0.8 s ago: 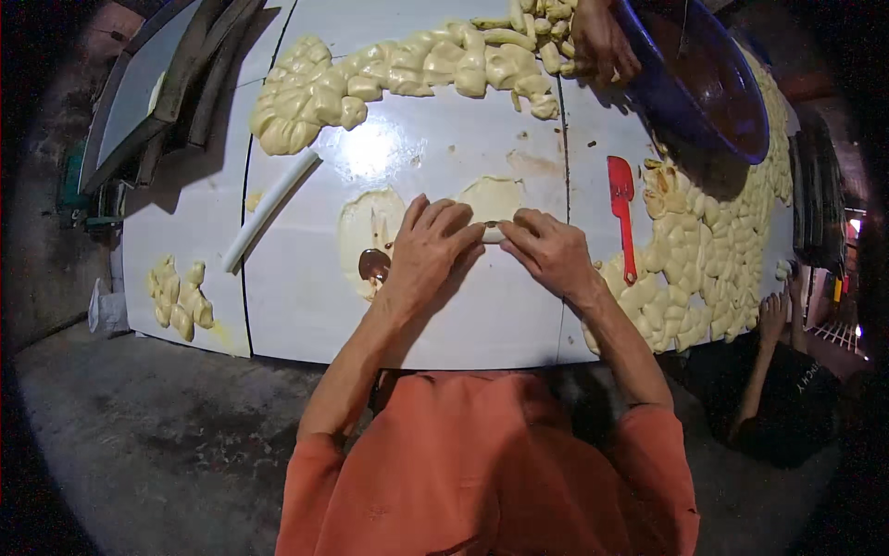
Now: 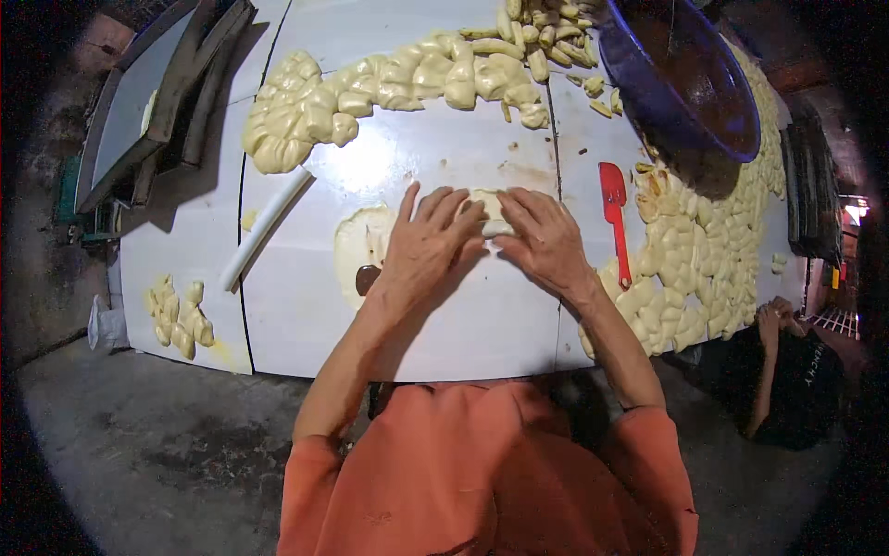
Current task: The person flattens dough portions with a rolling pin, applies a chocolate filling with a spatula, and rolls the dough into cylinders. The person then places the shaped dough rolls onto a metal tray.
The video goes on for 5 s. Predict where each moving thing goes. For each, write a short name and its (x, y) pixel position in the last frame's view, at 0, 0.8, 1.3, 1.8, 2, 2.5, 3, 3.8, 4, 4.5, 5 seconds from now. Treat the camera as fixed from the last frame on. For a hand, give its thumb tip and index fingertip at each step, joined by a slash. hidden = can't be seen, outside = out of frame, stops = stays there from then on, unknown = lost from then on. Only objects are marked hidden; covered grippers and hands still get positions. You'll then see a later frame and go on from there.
filled dough roll: (490, 214) (492, 208) (486, 213) (494, 200) (476, 193) (479, 194) (496, 264) stops
small banana slice: hidden hidden hidden hidden hidden hidden hidden (636, 157) (582, 160) (381, 287) (380, 288)
left hand: (477, 246)/(476, 205) (464, 229)/(469, 215) (448, 230)/(454, 218) (472, 218)/(474, 203) (461, 210)/(463, 191) (468, 212)/(471, 192) (464, 273)/(478, 251) (371, 321)/(362, 305) (354, 334)/(344, 320) (370, 321)/(366, 307) (371, 311)/(369, 301)
right hand: (495, 240)/(501, 199) (494, 231)/(488, 206) (487, 229)/(482, 206) (501, 223)/(499, 197) (501, 210)/(495, 183) (496, 210)/(491, 186) (501, 278)/(495, 256) (632, 157)/(639, 156) (576, 172)/(579, 167) (395, 301)/(395, 280) (408, 304)/(414, 292)

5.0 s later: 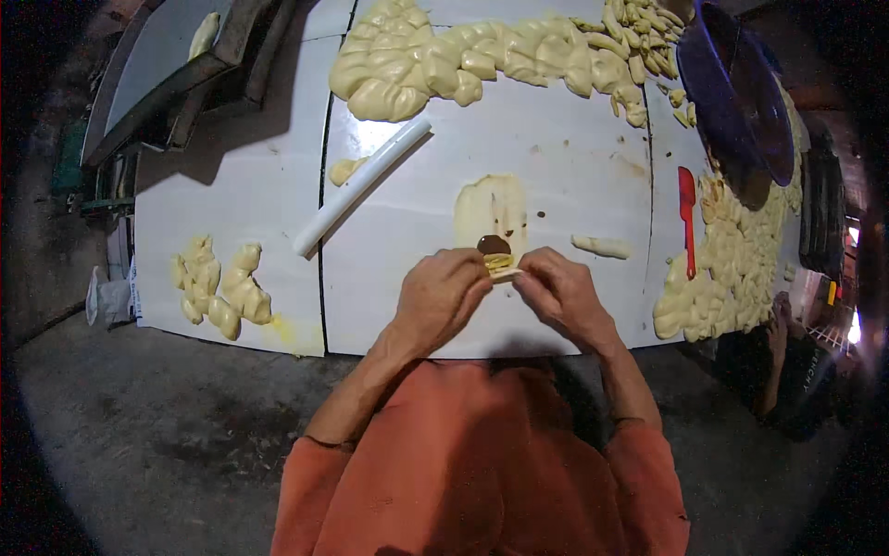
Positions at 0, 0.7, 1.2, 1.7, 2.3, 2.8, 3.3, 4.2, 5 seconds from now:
filled dough roll: (600, 247) (600, 247) (600, 247) (600, 247) (600, 247) hidden hidden (604, 249) (533, 190)
dough sheet with chocolate filling: (492, 229) (495, 223) (495, 215) (490, 210) (494, 202) (498, 188) (491, 175) (608, 237) (530, 176)
left hand: (486, 284)/(482, 273) (477, 257)/(475, 244) (477, 253)/(479, 236) (465, 251)/(467, 227) (476, 227)/(480, 210) (474, 209)/(478, 189) (469, 187)/(468, 170) (580, 251)/(580, 235) (486, 203)/(490, 180)
right hand: (520, 278)/(524, 266) (509, 260)/(509, 244) (507, 253)/(507, 233) (517, 241)/(516, 221) (516, 222)/(515, 198) (520, 211)/(516, 184) (519, 185)/(514, 159) (616, 252)/(612, 230) (566, 183)/(559, 162)

